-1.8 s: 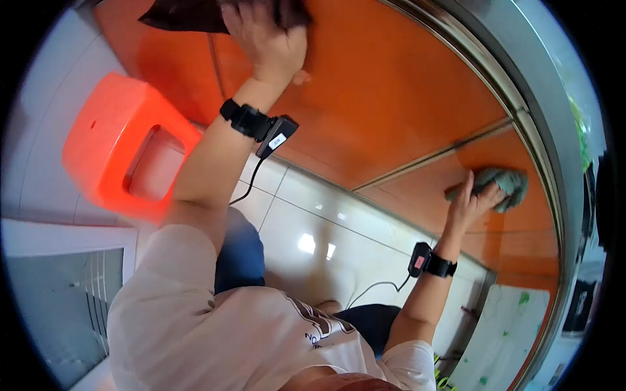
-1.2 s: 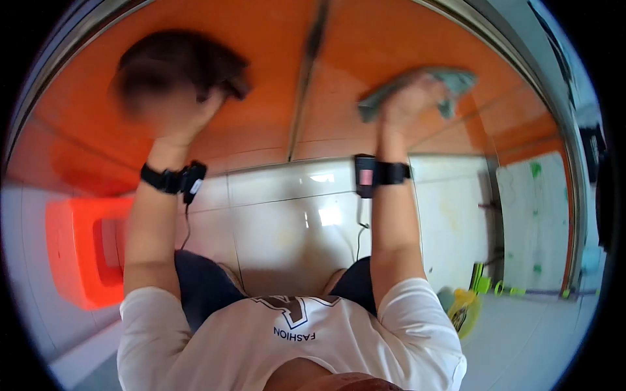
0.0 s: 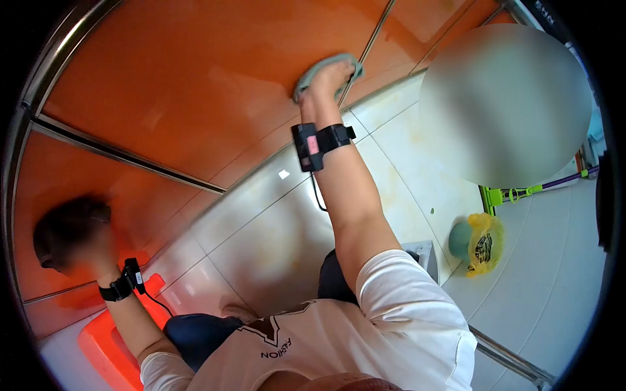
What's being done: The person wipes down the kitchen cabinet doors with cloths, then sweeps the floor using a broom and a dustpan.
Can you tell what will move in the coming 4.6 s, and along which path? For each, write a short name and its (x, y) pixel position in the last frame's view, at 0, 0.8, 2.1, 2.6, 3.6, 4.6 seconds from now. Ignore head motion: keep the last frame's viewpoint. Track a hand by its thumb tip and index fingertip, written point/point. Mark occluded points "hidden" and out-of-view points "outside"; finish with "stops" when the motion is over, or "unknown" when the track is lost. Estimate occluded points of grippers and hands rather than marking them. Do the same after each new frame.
green cloth: (329, 70) (325, 63) (272, 38) (248, 62) (344, 48) (295, 53)
left hand: (63, 236)/(64, 212) (92, 215)/(67, 215) (88, 211)/(61, 213) (80, 212)/(60, 214) (88, 212)/(66, 212) (90, 216)/(64, 216)
right hand: (347, 54)/(341, 49) (334, 45)/(347, 42) (275, 24)/(280, 4) (262, 62)/(246, 53) (347, 36)/(340, 36) (273, 52)/(318, 36)

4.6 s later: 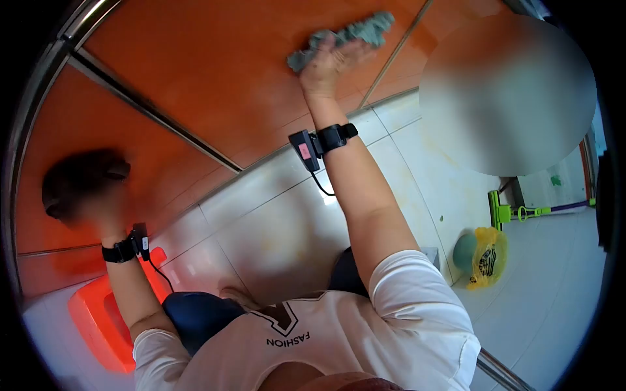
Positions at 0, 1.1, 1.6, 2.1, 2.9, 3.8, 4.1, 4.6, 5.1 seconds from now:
dark brown cloth: (83, 180) (89, 174) (88, 179) (87, 181) (91, 183) (96, 179) stops
green cloth: (342, 39) (221, 142) (342, 84) (300, 34) (336, 10) (389, 7) (135, 71) outside (235, 25)
left hand: (103, 172)/(75, 167) (113, 172)/(96, 158) (116, 169)/(85, 160) (114, 179)/(99, 160) (118, 167)/(95, 160) (122, 174)/(104, 160) (118, 170)/(99, 158) (115, 171)/(100, 161) (124, 170)/(100, 157)
right hand: (322, 34)/(366, 27) (224, 154)/(227, 144) (349, 79)/(341, 75) (320, 10)/(358, 1) (313, 4)/outside (373, 3)/outside (147, 105)/(146, 91) outside (198, 85)/(220, 42)

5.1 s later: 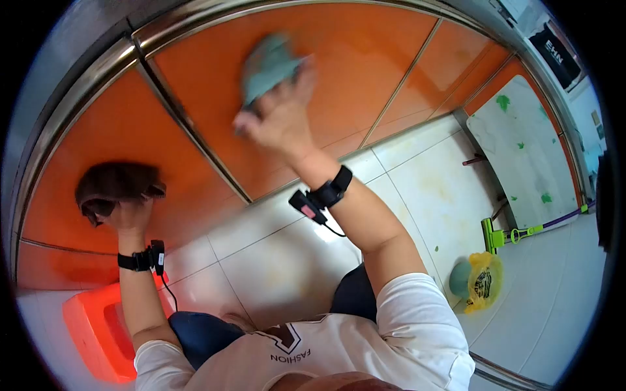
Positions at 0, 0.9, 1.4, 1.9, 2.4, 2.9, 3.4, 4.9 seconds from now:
dark brown cloth: (117, 187) (129, 171) (131, 163) (110, 212) (201, 276) (247, 279) (230, 288) (258, 342)
green cloth: (269, 70) (231, 162) (304, 154) (330, 188) (313, 210) (392, 239) (372, 246) (361, 312)
left hand: (146, 185)/(125, 168) (148, 181)/(130, 171) (145, 183)/(139, 175) (116, 219)/(107, 201) (184, 277)/(183, 253) (246, 277)/(254, 275) (220, 287)/(229, 280) (256, 325)/(263, 324)
right hand: (234, 118)/(255, 83) (245, 147)/(225, 150) (301, 150)/(295, 150) (326, 195)/(320, 187) (315, 212)/(309, 203) (407, 252)/(397, 247) (379, 253)/(381, 236) (363, 302)/(364, 293)

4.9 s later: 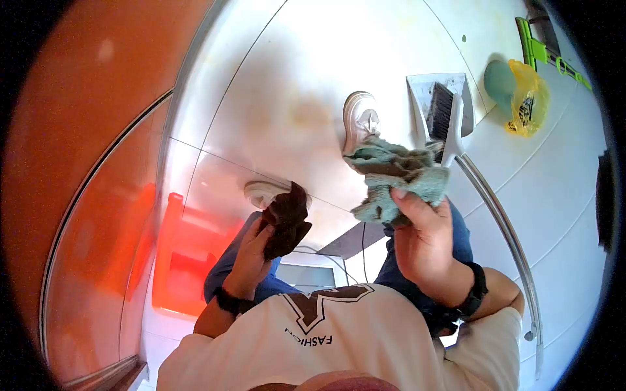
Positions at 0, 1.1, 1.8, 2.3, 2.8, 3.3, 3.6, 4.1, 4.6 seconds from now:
dark brown cloth: (287, 221) outside outside hidden hidden hidden hidden hidden hidden
green cloth: (396, 178) outside hidden hidden hidden hidden hidden hidden hidden
broom with metal handle: (445, 122) (445, 122) outside (483, 367) (520, 334) hidden hidden hidden hidden
gray long-handled dustpan: (440, 105) (440, 105) outside (486, 367) (535, 329) hidden (560, 349) (549, 346) (502, 363)
left hand: (270, 224)/(278, 210) outside unknown

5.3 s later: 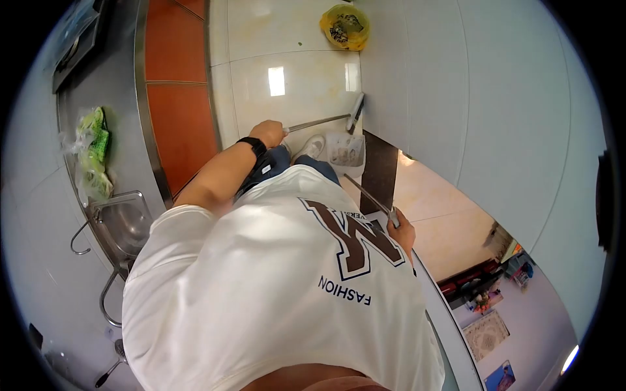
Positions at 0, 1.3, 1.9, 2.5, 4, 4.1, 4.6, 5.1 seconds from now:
broom with metal handle: (353, 114) (335, 81) (355, 69) (257, 52) (266, 8) (267, 4) outside outside
gray long-handled dustpan: (345, 152) (365, 156) (354, 107) (337, 85) hidden hidden hidden hidden
left hand: (286, 133)/(276, 135) (270, 124)/(260, 127) (299, 97)/(286, 102) (218, 126)/(213, 134) (218, 73)/(215, 82) (217, 73)/(214, 84) (244, 19)/(240, 31) outside/(238, 2)
right hand: (390, 221)/(396, 209) (409, 223)/(410, 211) (405, 167)/(409, 148) (409, 153)/(410, 135) (399, 44)/(400, 37) (404, 29)/(405, 22) (405, 5)/(405, 2) (414, 5)/(414, 1)

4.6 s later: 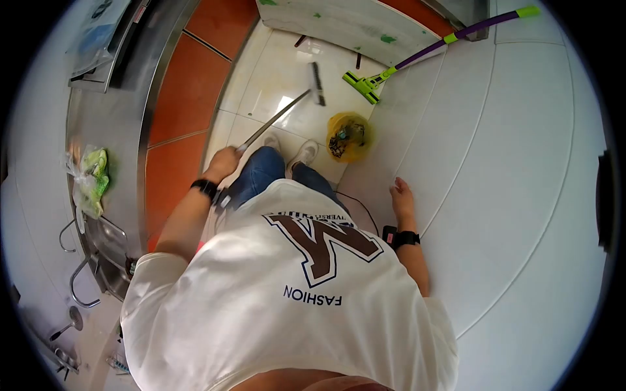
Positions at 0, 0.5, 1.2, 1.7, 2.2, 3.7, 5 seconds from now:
broom with metal handle: (315, 86) (321, 62) (219, 82) (231, 32) (217, 76) (209, 132) (205, 107)
left hand: (241, 149)/(236, 154) (262, 94)/(253, 99) (190, 170)/(192, 178) (220, 77)/(222, 87) (241, 141)/(248, 152) (241, 202)/(245, 206) (265, 147)/(278, 153)
right hand: (392, 187)/(398, 178) (396, 197)/(403, 187) (371, 98)/(375, 89) (378, 30)/(375, 23) outside (264, 39)/(256, 35) unknown

